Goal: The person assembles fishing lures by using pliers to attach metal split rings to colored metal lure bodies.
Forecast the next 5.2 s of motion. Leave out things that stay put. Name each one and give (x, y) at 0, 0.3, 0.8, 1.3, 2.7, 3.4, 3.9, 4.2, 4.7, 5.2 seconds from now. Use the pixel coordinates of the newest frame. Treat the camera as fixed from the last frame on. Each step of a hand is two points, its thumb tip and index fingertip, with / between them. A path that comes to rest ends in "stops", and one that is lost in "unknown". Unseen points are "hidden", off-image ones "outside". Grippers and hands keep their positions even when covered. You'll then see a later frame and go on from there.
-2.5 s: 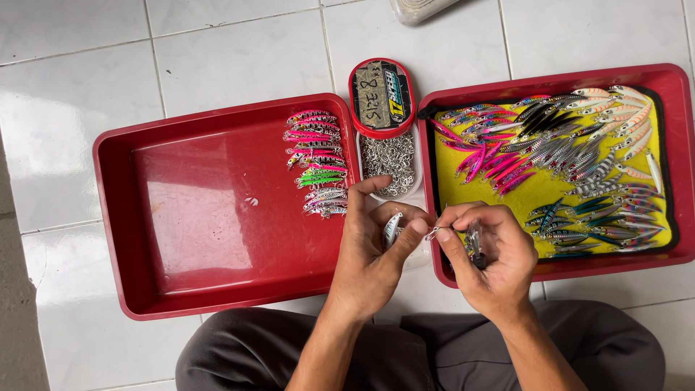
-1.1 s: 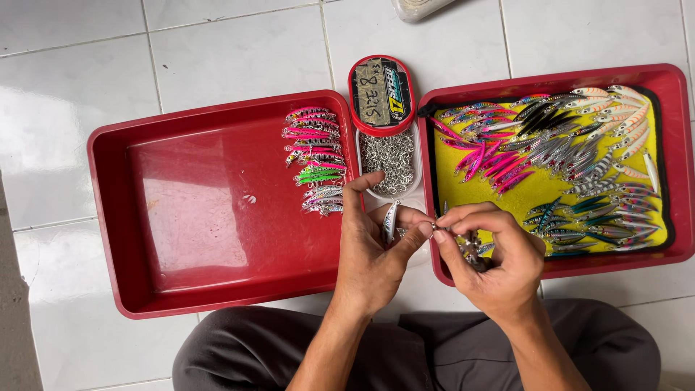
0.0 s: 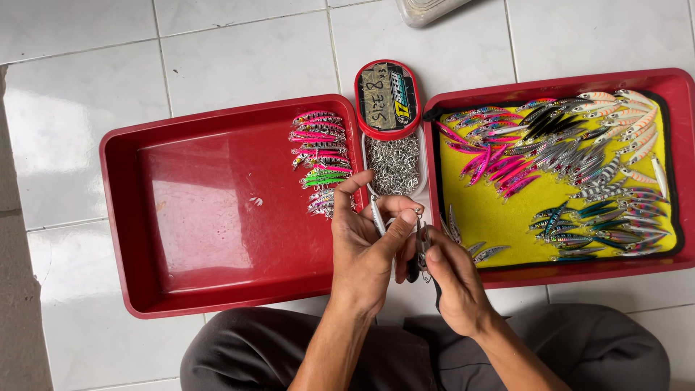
black-handled split ring pliers: (422, 250) (426, 252) (424, 254) (426, 252) (426, 246) (426, 236) (423, 226) (447, 260) stops
white lure with black spots: (378, 216) (380, 218) (381, 218) (382, 217) (408, 198) (405, 199) (405, 199) (409, 197) stops
left hand: (411, 214)/(375, 180) (418, 215)/(379, 182) (416, 215)/(380, 184) (416, 215)/(379, 184) (419, 221)/(409, 236) (411, 224)/(404, 205) (412, 223)/(409, 208) stops
right hand: (429, 248)/(408, 270) (434, 243)/(409, 266) (432, 244)/(408, 269) (433, 244)/(413, 268) (433, 234)/(414, 257) (432, 234)/(429, 267) (427, 236)/(423, 237) (443, 231)/(436, 269) (443, 231)/(437, 269) (440, 227)/(428, 268)

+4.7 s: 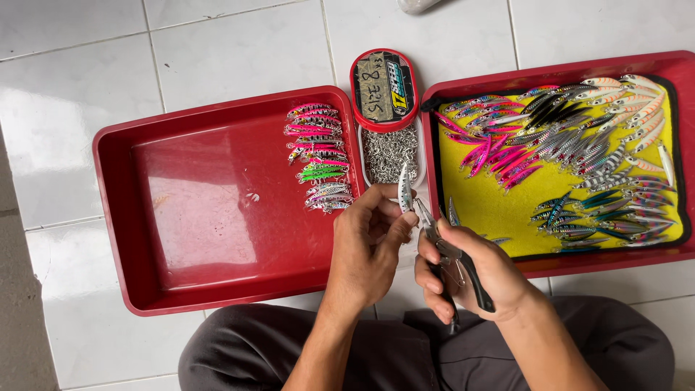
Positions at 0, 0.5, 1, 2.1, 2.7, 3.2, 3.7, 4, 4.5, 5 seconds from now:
black-handled split ring pliers: (445, 253) (443, 250) (428, 241) (440, 247) (419, 216) (436, 240) (441, 232) (444, 229) (500, 206) (456, 193)
left hand: (413, 213)/(410, 202) (411, 213)/(411, 197) (407, 215)/(409, 202) (417, 222)/(419, 205) (409, 213)/(406, 201) (409, 214)/(409, 200) (306, 200)/(310, 198) (306, 203)/(318, 196) (297, 202)/(321, 176) (397, 203)/(404, 195)
right hand: (442, 224)/(436, 262) (438, 220)/(427, 261) (431, 222)/(417, 260) (437, 225)/(426, 260) (424, 212)/(423, 247) (433, 217)/(415, 255) (437, 216)/(428, 242) (441, 213)/(430, 238) (498, 191)/(482, 216) (452, 207)/(457, 203)

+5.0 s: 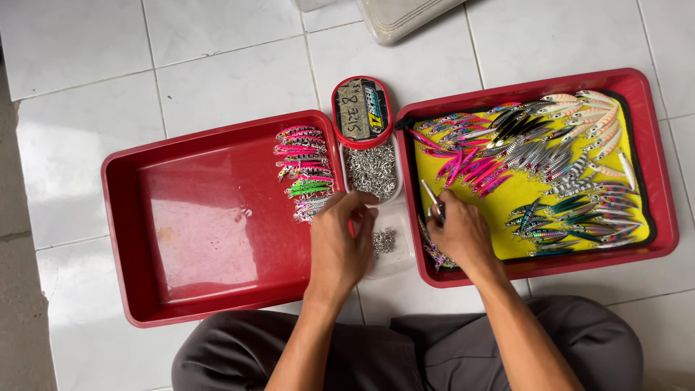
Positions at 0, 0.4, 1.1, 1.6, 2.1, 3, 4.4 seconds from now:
black-handled split ring pliers: (434, 204) (461, 229) (403, 247) (416, 258) (417, 261) (423, 268) (465, 240)
silver and pink lure: hidden (424, 213) (349, 218) (283, 222) (298, 222) (349, 235) (371, 228)
small metal split ring with hook: hidden hidden hidden hidden hidden (384, 255) (411, 239)
left hand: (372, 212)/(378, 205) (388, 201)/(408, 206) (312, 195)/(311, 179) (296, 201)/(295, 188) (317, 200)/(314, 187) (374, 242)/(373, 213) (397, 231)/(392, 199)
right hand: (432, 217)/(436, 214) (422, 215)/(444, 225) (396, 265)/(398, 231) (411, 280)/(412, 244) (411, 279)/(414, 248) (427, 274)/(416, 259) (424, 238)/(445, 226)

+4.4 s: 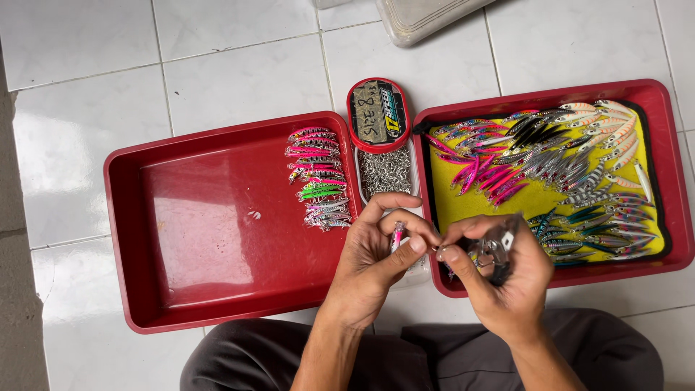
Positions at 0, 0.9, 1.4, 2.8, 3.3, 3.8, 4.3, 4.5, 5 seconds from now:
black-handled split ring pliers: (494, 252) (484, 262) (415, 256) (422, 251) (459, 228) (442, 234) (421, 240) stops
silver and pink lure: (397, 237) (389, 237) (365, 226) (361, 218) (431, 244) (404, 215) (389, 222) stops
small metal split ring with hook: (438, 250) (434, 239) (406, 220) hidden hidden hidden (411, 200) stops
left hand: (427, 241)/(419, 207) (432, 243)/(412, 206) (402, 223)/(375, 190) (380, 207)/(369, 184) (437, 240)/(438, 231) (408, 226)/(395, 181) (401, 214)/(413, 193) (400, 214)/(409, 190) (396, 214)/(405, 206)
right hand: (449, 248)/(472, 236) (458, 241)/(464, 236) (424, 260)/(399, 266) (430, 248)/(407, 267) (471, 213)/(441, 221) (448, 226)/(428, 243) (426, 238)/(408, 256) (424, 239)/(407, 258) (421, 239)/(404, 258)

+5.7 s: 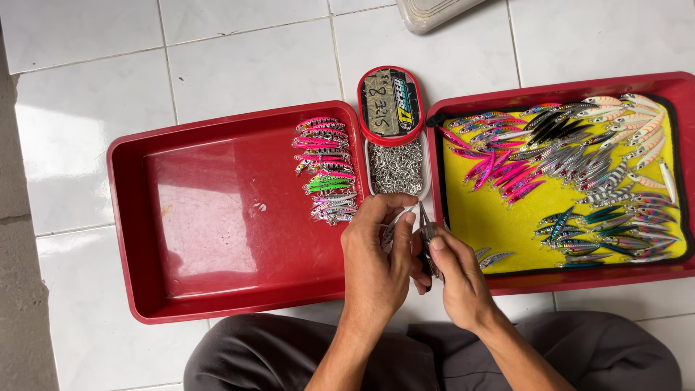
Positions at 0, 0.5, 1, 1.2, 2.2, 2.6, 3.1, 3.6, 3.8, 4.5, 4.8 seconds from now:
black-handled split ring pliers: (428, 239) (426, 240) (439, 253) (435, 251) (440, 250) (427, 226) (424, 224) (428, 267) (419, 264) (425, 272) (424, 274)
silver and pink lure: (394, 225) (390, 223) (387, 225) (388, 224) (385, 227) (389, 230) (390, 222) (361, 214) (361, 219) stops
left hand: (408, 211)/(418, 207) (402, 211)/(408, 208) (402, 207)/(414, 203) (404, 208)/(415, 204) (402, 207)/(413, 206) (406, 208)/(413, 204) (402, 208)/(407, 201) (368, 203)/(357, 173) (371, 204)/(356, 175) stops
right hand: (431, 238)/(415, 256) (429, 238)/(421, 264) (440, 233)/(428, 260) (438, 236)/(420, 261) (441, 232)/(429, 260) (433, 237)/(427, 259) (428, 236)/(427, 261) (424, 273)/(431, 258) (422, 272)/(428, 263) (428, 279)/(433, 269) (428, 285)/(433, 274)

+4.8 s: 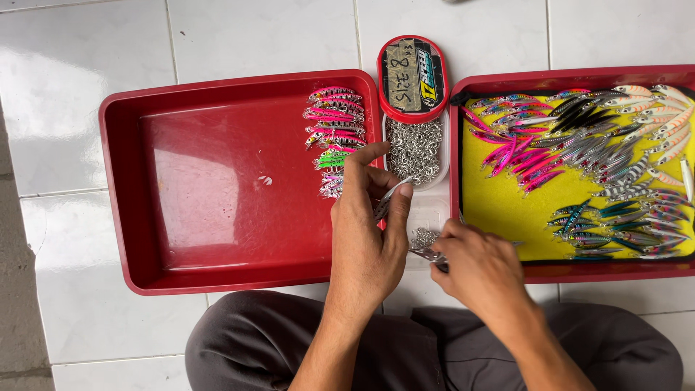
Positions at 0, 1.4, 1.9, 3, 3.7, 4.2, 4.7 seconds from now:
black-handled split ring pliers: (433, 258) (506, 266) (511, 230) (518, 240) (487, 229) (453, 238) (445, 239)
silver and pink lure: (389, 199) (424, 224) (411, 210) (432, 213) (403, 225) (390, 219) (389, 222)
small metal split ring with hook: hidden (449, 257) (459, 227) (472, 223) (459, 205) (446, 194) (442, 194)
left hand: (401, 184)/(384, 150) (452, 238)/(458, 189) (447, 216)/(419, 160) (476, 226)/(443, 159) (454, 205)/(413, 157) (441, 196)/(396, 165) (436, 197)/(393, 169)
right hand: (436, 270)/(442, 260) (498, 280)/(476, 263) (467, 231)/(492, 219) (478, 233)/(501, 226) (490, 239)/(466, 228) (463, 238)/(437, 256) (455, 236)/(424, 250)

